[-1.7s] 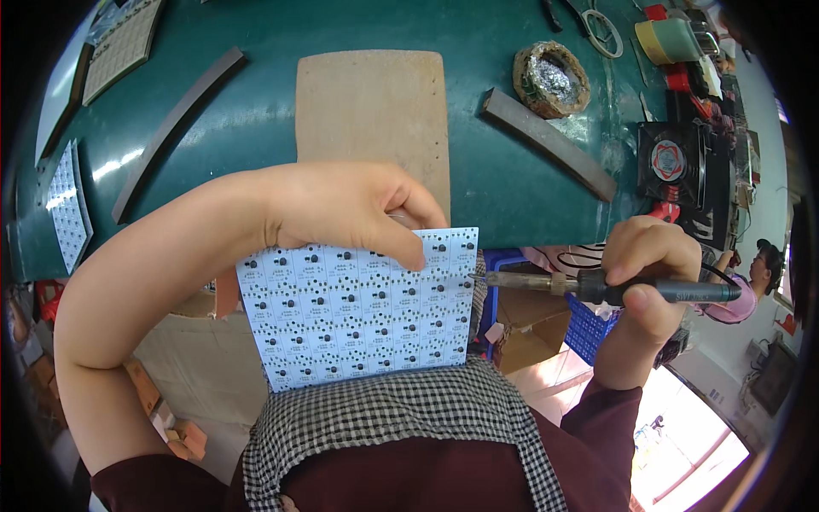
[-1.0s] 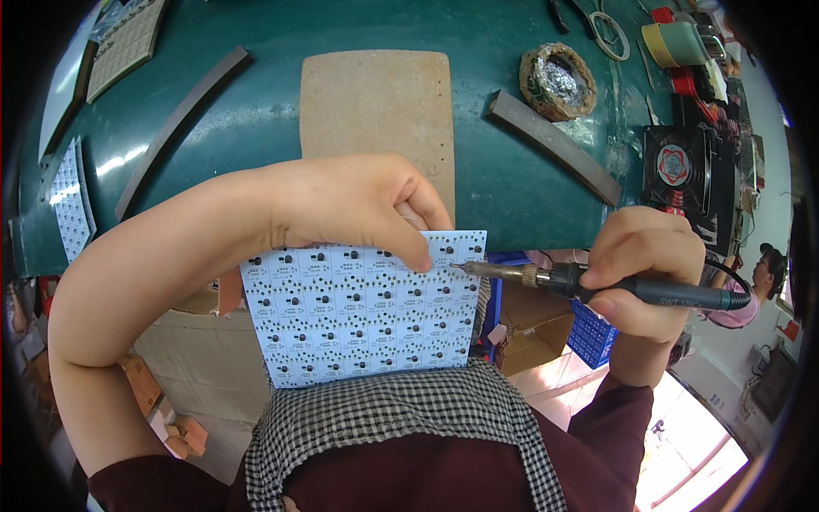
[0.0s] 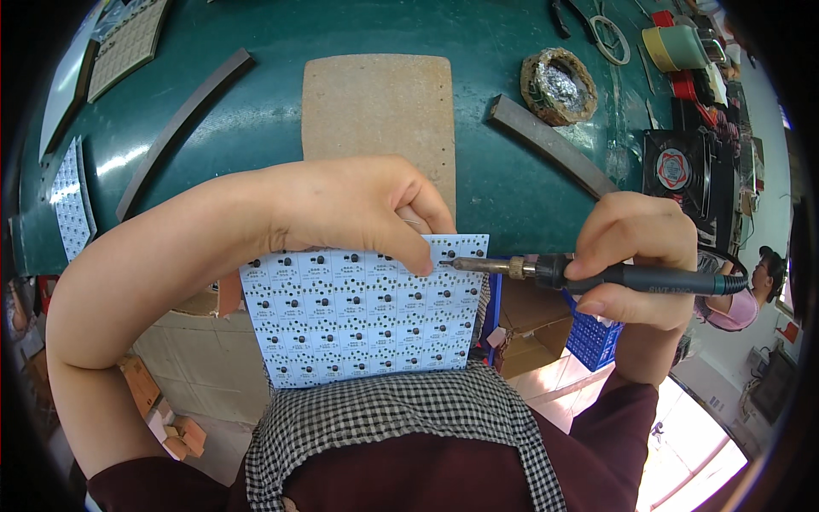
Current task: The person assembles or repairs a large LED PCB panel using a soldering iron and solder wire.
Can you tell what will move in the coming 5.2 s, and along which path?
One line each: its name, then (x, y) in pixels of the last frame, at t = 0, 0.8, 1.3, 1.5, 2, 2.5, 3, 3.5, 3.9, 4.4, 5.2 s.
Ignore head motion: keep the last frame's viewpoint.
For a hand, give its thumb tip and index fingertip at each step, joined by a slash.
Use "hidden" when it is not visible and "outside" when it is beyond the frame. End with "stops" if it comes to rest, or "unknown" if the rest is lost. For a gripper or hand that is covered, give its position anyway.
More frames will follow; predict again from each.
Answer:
light blue LED PCB panel: (367, 311) (367, 315) (366, 316) (365, 317) (367, 314) (371, 228) (387, 240) (367, 231) (369, 231) (368, 236) (372, 148)
soldering iron: (584, 274) (597, 265) (583, 279) (595, 273) (608, 198) (555, 228) (555, 231) (564, 225) (568, 226) (588, 252) (562, 225)
left hand: (419, 277)/(441, 270) (417, 279)/(439, 267) (417, 281)/(436, 269) (419, 282)/(438, 270) (422, 284)/(441, 269) (392, 302)/(450, 265) (312, 274)/(296, 222) (240, 236)/(244, 197) (249, 230)/(255, 199) (247, 229)/(250, 199) (364, 199)/(379, 198)
right hand: (582, 316)/(581, 270) (603, 297)/(598, 258) (583, 327)/(579, 278) (599, 327)/(597, 271) (593, 243)/(573, 164) (476, 286)/(504, 267) (483, 272)/(506, 254) (495, 267)/(519, 241) (497, 269)/(527, 244) (499, 290)/(545, 279) (510, 285)/(526, 251)

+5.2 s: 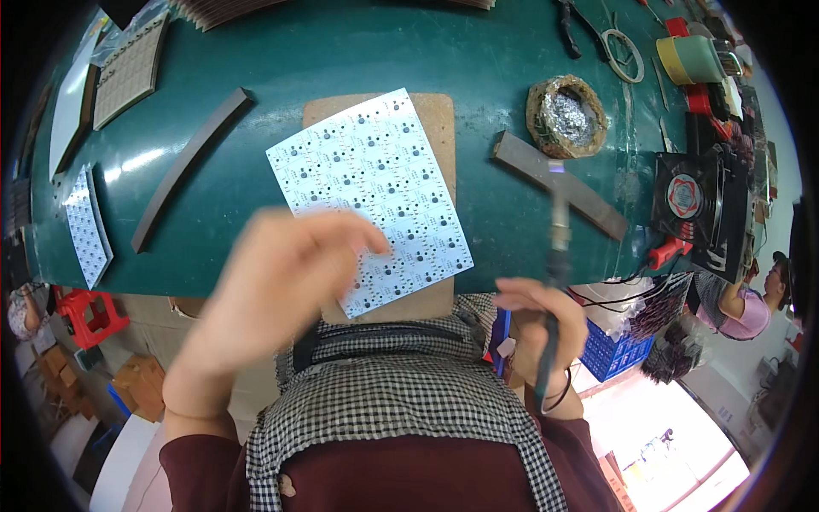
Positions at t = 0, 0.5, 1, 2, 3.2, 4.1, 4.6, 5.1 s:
light blue LED PCB panel: (371, 198) (371, 198) (371, 198) (371, 198) (371, 198) (362, 204) (404, 250) (367, 324)
soldering iron: (558, 269) (526, 295) (554, 288) (540, 311) (596, 240) (527, 236) (651, 307) (538, 253)
short piece of solder wire: hidden hidden (460, 340) hidden (271, 248) (301, 335) (336, 409) hidden
left hand: (359, 255)/(375, 249) (467, 386)/(496, 346) (449, 351)/(473, 327) (404, 268)/(410, 255) (258, 225)/(251, 219) (284, 199)/(271, 154) (324, 284)/(333, 248) (323, 340)/(289, 334)
right hand: (502, 328)/(520, 294) (458, 369)/(490, 347) (477, 346)/(508, 336) (546, 313)/(547, 299) (560, 250)/(590, 231) (463, 267)/(481, 253) (513, 306)/(581, 332) (477, 281)/(494, 278)

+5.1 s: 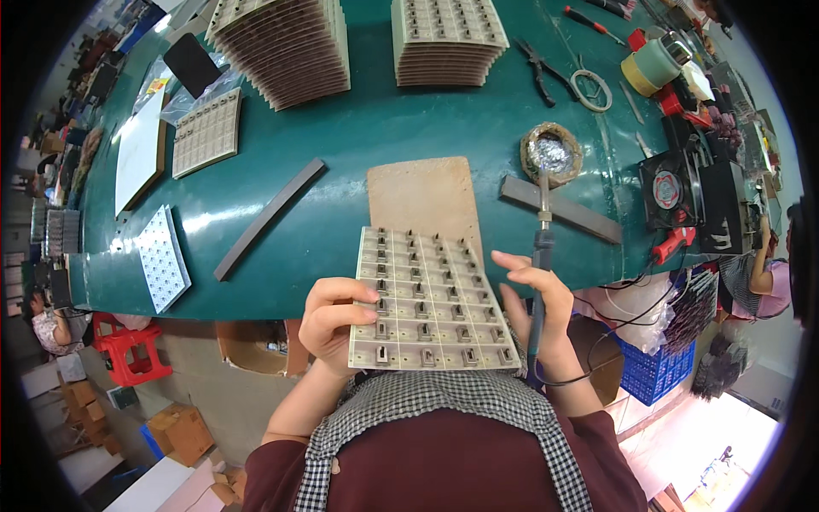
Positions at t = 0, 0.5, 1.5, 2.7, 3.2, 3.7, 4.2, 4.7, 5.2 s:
light blue LED PCB panel: (426, 300) (403, 300) (386, 298) (391, 296) (378, 302) (363, 300) (356, 294) (354, 285) (381, 304)
soldering iron: (543, 253) (516, 256) (527, 235) (526, 238) (518, 242) (514, 236) (512, 229) (510, 221) (512, 231)
left hand: (393, 322)/(369, 314) (352, 312)/(338, 313) (324, 296)/(317, 292) (339, 295)/(322, 290) (321, 285)/(311, 282) (319, 282)/(309, 273) (309, 276)/(304, 267) (304, 266)/(303, 262) (335, 280)/(326, 277)
right hand: (504, 286)/(512, 273) (469, 288)/(479, 283) (474, 272)/(490, 257) (473, 275)/(490, 255) (462, 281)/(482, 260) (461, 270)/(480, 248) (459, 263)/(477, 240) (461, 257)/(475, 234) (474, 263)/(479, 247)

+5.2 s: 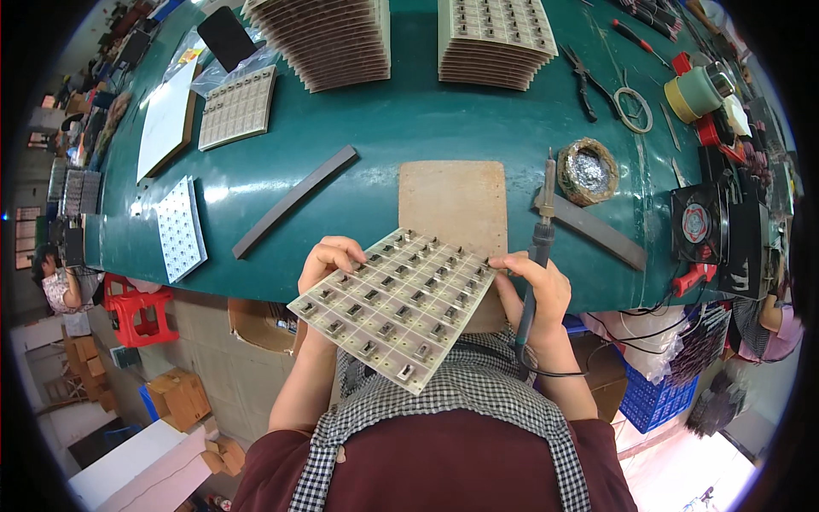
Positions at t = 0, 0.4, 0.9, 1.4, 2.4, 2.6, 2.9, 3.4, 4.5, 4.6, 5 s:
light blue LED PCB panel: (401, 303) (398, 303) (389, 299) (371, 294) (377, 292) (373, 288) (372, 282) (369, 275) (353, 274) (355, 273) (348, 251)
soldering iron: (541, 246) (541, 246) (539, 244) (531, 245) (538, 246) (535, 242) (535, 238) (535, 228) (501, 268) (503, 266) (512, 256)
left hand: (356, 274)/(347, 269) (359, 273)/(347, 268) (346, 267)/(341, 261) (326, 270)/(326, 255) (334, 266)/(332, 257) (329, 260)/(331, 255) (330, 257)/(332, 253) (318, 251)/(327, 247) (321, 235)/(362, 218) (322, 234)/(363, 220) (306, 228)/(332, 209)
right hand: (498, 271)/(507, 258) (499, 270)/(507, 257) (496, 271)/(503, 257) (480, 279)/(494, 263) (489, 274)/(498, 258) (489, 272)/(497, 255) (489, 270)/(497, 253) (477, 270)/(493, 247) (388, 350)/(431, 319) (388, 352)/(430, 324) (445, 310)/(465, 288)

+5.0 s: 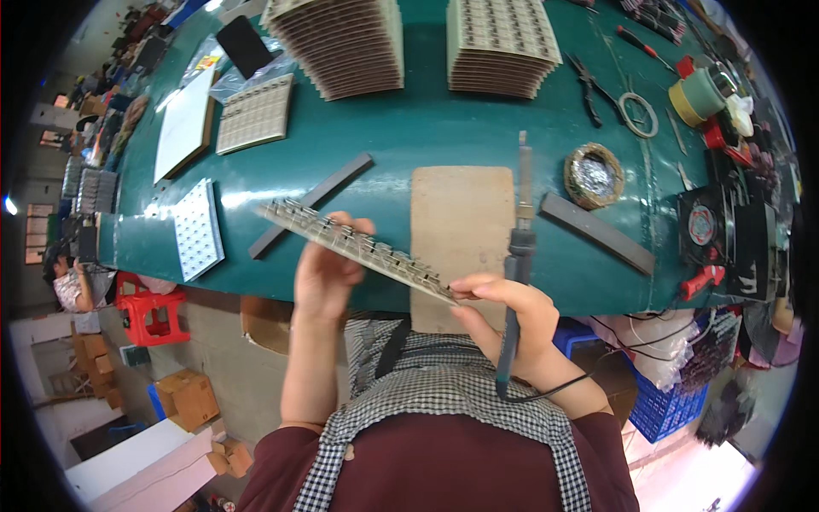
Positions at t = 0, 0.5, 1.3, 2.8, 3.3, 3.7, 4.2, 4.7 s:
light blue LED PCB panel: (362, 250) (432, 200) (479, 266) (449, 247) stops
soldering iron: (520, 256) (551, 274) (627, 307) (481, 278) (478, 270) (478, 270) (485, 271) (532, 260)
left hand: (323, 228)/(347, 211) (359, 289)/(389, 243) (435, 337)/(456, 314) (409, 291)/(413, 293) (410, 293)/(415, 293) (410, 293)/(416, 292) (411, 291)/(416, 291) (412, 296)/(418, 298)
right hand: (455, 308)/(474, 285) (502, 299)/(531, 270) (589, 285)/(620, 282) (482, 285)/(474, 268) (479, 276)/(471, 260) (479, 278)/(473, 262) (486, 279)/(481, 262) (539, 271)/(534, 256)

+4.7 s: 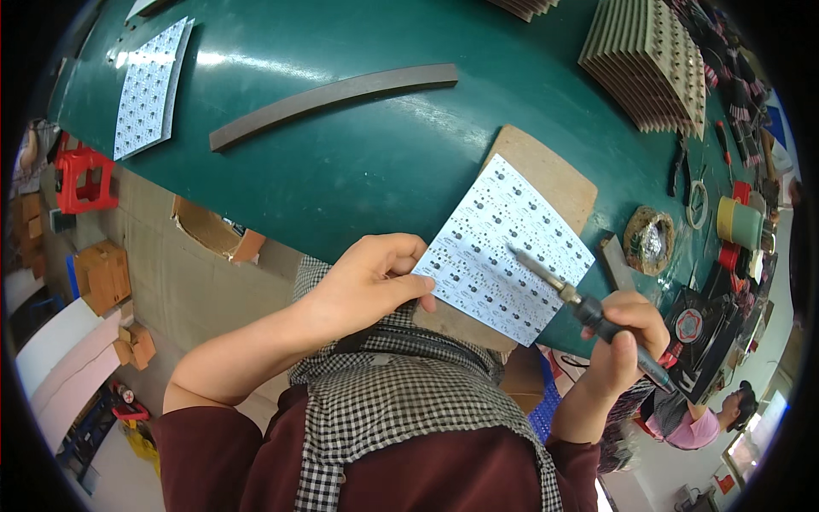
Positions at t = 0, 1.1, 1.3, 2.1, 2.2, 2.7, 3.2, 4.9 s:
light blue LED PCB panel: (504, 250) (539, 291) (531, 368) (537, 292) (519, 271) (514, 260) stops
soldering iron: (599, 320) (665, 318) (639, 341) (634, 335) (636, 340) (551, 318) (550, 307) (608, 328)
left hand: (431, 283)/(433, 284) (436, 313)/(441, 300) (427, 325)/(450, 314) (448, 293)/(455, 280) (442, 263)/(449, 256) (444, 254)/(451, 255) (447, 253)/(455, 251) (450, 258)/(457, 249)
right hand: (607, 341)/(597, 312) (660, 334)/(666, 295) (635, 359)/(642, 328) (615, 341)/(629, 328) (622, 350)/(633, 327) (565, 333)/(560, 306) (565, 317)/(555, 296) (620, 359)/(607, 306)

